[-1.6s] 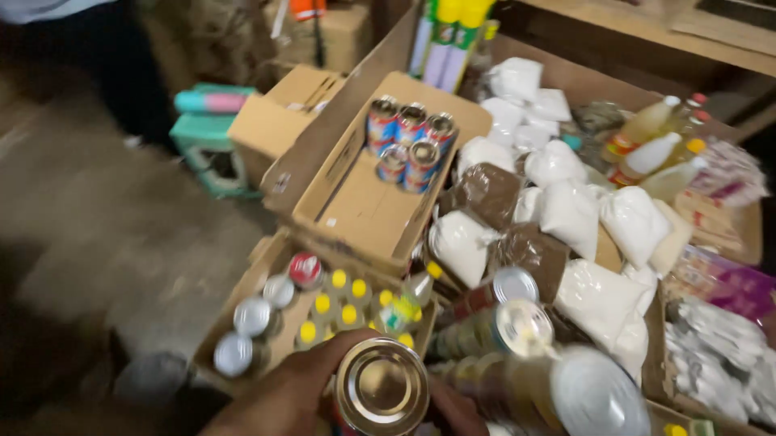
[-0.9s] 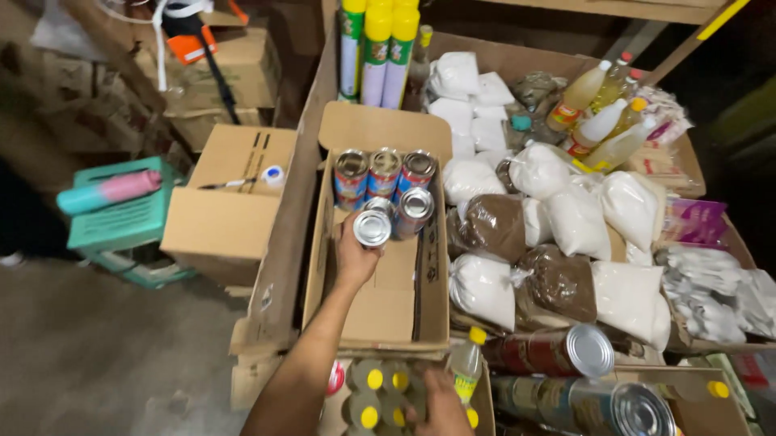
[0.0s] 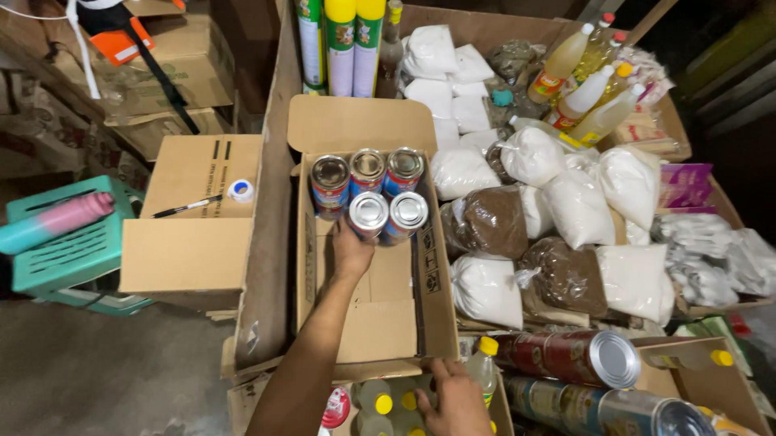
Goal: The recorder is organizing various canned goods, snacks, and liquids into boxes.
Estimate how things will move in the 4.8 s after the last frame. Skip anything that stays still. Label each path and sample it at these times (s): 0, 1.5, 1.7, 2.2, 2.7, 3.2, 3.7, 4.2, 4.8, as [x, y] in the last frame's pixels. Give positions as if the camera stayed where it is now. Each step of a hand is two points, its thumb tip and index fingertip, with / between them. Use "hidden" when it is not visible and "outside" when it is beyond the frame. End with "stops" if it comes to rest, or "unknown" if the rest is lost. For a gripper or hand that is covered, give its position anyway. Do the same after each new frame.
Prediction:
yellow-lidded noodle cup: hidden hidden hidden hidden outside outside [680, 426] [640, 362] [669, 386]
left hand: [376, 237]/[347, 206] [388, 220]/[393, 215] [388, 225]/[393, 220] [390, 233]/[394, 232] [368, 287]/[380, 280] [385, 430]/[374, 395] outside outside outside
right hand: [419, 395]/[422, 364] [418, 406]/[418, 369] [419, 402]/[421, 367] outside/[430, 407] outside outside outside/[685, 397] [648, 386]/[654, 349] outside/[650, 413]

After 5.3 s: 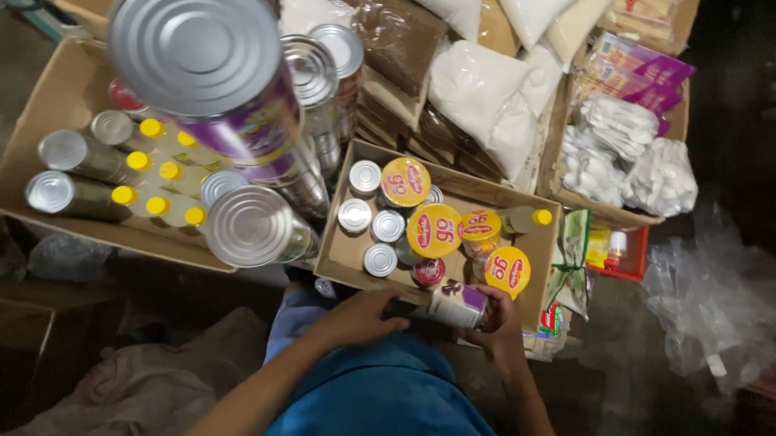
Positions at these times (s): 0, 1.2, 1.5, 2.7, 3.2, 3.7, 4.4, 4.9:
purple ube creamer can: [458, 305] [444, 295] [444, 291] [328, 28] [186, 3] [197, 93] stops
left hand: [406, 323]/[406, 297] [440, 333]/[421, 271] [441, 333]/[420, 268] [271, 167]/outside [284, 185]/[100, 16] [275, 170]/[112, 29] [178, 218]/[24, 148] [312, 351]/[297, 309]
right hand: [459, 332]/[479, 290] [460, 309]/[444, 282] [465, 306]/[448, 272] [310, 147]/outside [225, 153]/outside [405, 165]/[408, 78] [414, 283]/[437, 254] [425, 282]/[455, 259]

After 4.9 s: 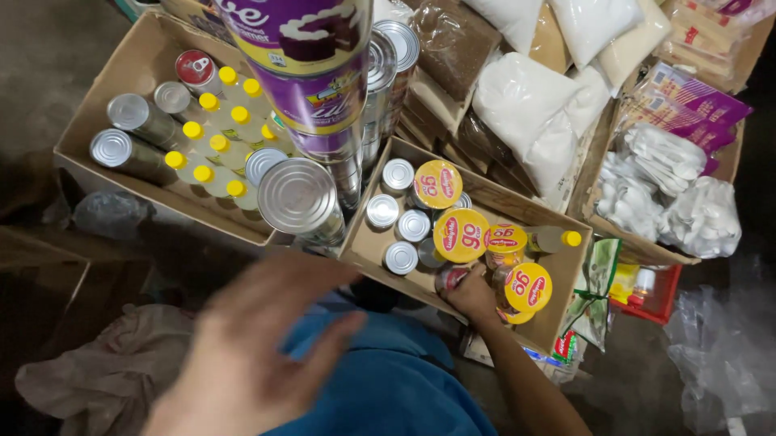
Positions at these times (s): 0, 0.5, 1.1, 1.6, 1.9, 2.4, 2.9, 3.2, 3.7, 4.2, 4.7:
yellow-lidded noodle cup: [461, 235] [461, 235] [491, 229] [520, 226] [505, 223] stops
red pull-tab can: [452, 282] [460, 287] [473, 299] stops
green buko pandan can: [400, 257] [400, 257] [400, 257] [451, 241] [448, 239] [459, 263] [440, 280] [459, 279] [454, 272] [342, 242] [303, 210]
green buko pandan can: [299, 199] [299, 199] [299, 199] [299, 199] [299, 199] [299, 199] [299, 199] [299, 199] [299, 199] [290, 219] [292, 226]
left hand: [344, 311]/[338, 265] [398, 339]/[399, 301] [414, 319]/[415, 290] [440, 265]/[430, 242] [468, 263]/[427, 236] [448, 251]/[449, 262] [425, 246]/[437, 302] [421, 246]/[434, 302] [366, 299]/[372, 273] [290, 273]/[229, 179] [308, 266]/[261, 183]
right hand: [441, 291]/[473, 271] [450, 284]/[481, 264] [508, 238]/[506, 240] [536, 232]/[537, 237] [519, 235]/[531, 236] [501, 267]/[507, 259] [457, 299]/[465, 253] [462, 300]/[476, 270] [446, 315]/[451, 267] [310, 304]/[350, 205] [297, 267]/[346, 203]

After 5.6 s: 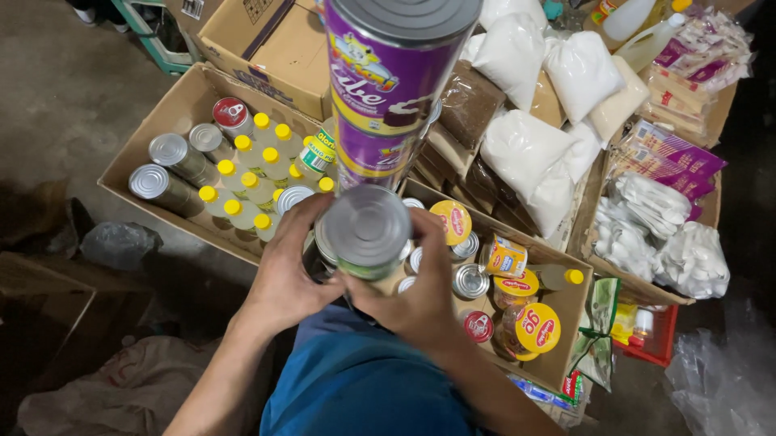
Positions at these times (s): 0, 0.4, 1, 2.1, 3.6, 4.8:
green buko pandan can: [365, 234] [438, 239] [425, 241] [438, 255] [376, 245] [344, 245]
green buko pandan can: [327, 246] [342, 227] [338, 227] [309, 252] [333, 235] hidden
left hand: [346, 271]/[326, 194] [339, 267]/[323, 189] [339, 264]/[326, 185] [332, 284]/[300, 214] [351, 267]/[317, 198] [341, 276]/[317, 204]
right hand: [348, 275]/[403, 211] [440, 282]/[479, 203] [433, 277]/[469, 201] [456, 276]/[466, 225] [369, 279]/[409, 208] [333, 281]/[376, 253]

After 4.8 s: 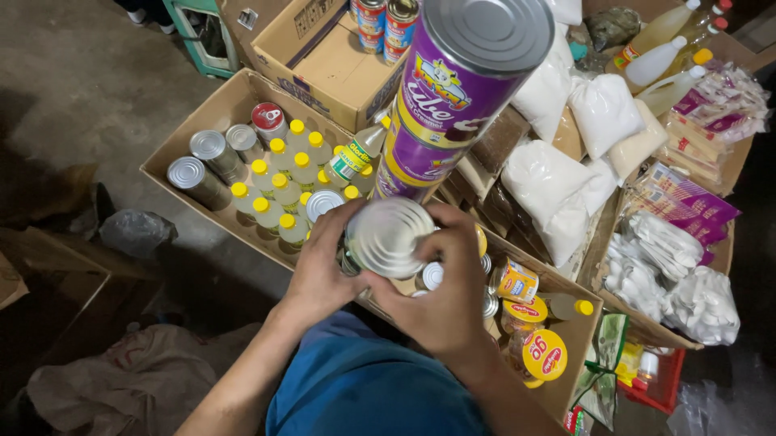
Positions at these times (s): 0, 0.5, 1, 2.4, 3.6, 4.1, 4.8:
green buko pandan can: [389, 239] [489, 278] [412, 246] [374, 227] stops
green buko pandan can: hidden [373, 233] [364, 236] [369, 249] [369, 249] [369, 249] hidden
green buko pandan can: [426, 300] [426, 300] hidden [419, 295] [476, 305] [484, 263] [414, 201]
left hand: [373, 272]/[360, 201] [390, 266]/[361, 198] [385, 275]/[362, 200] [342, 293]/[317, 249] [434, 284]/[461, 315] [394, 266]/[331, 192] [398, 263]/[365, 178]
right hand: [373, 272]/[420, 248] [522, 312]/[468, 257] [375, 282]/[403, 233] [411, 304]/[445, 283] [464, 350]/[468, 299] [457, 299]/[512, 237] [382, 257]/[463, 186]

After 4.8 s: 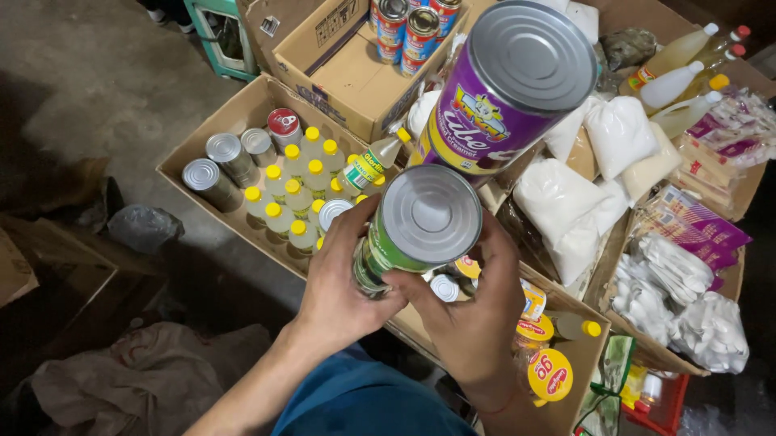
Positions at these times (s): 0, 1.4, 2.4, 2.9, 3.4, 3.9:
green buko pandan can: [422, 223] [430, 194] stops
purple ube creamer can: [444, 288] [455, 300] [491, 325] [485, 335] [457, 351] [411, 351]
left hand: [405, 281]/[376, 198] [392, 360]/[394, 321] [469, 351]/[469, 313] [478, 373]/[468, 311] [462, 372]/[461, 332] [419, 361]/[411, 335]
right hand: [390, 276]/[470, 209] [450, 314]/[472, 280] [510, 349]/[499, 327] [473, 361]/[475, 337] [476, 382]/[463, 337] [466, 293]/[492, 275]

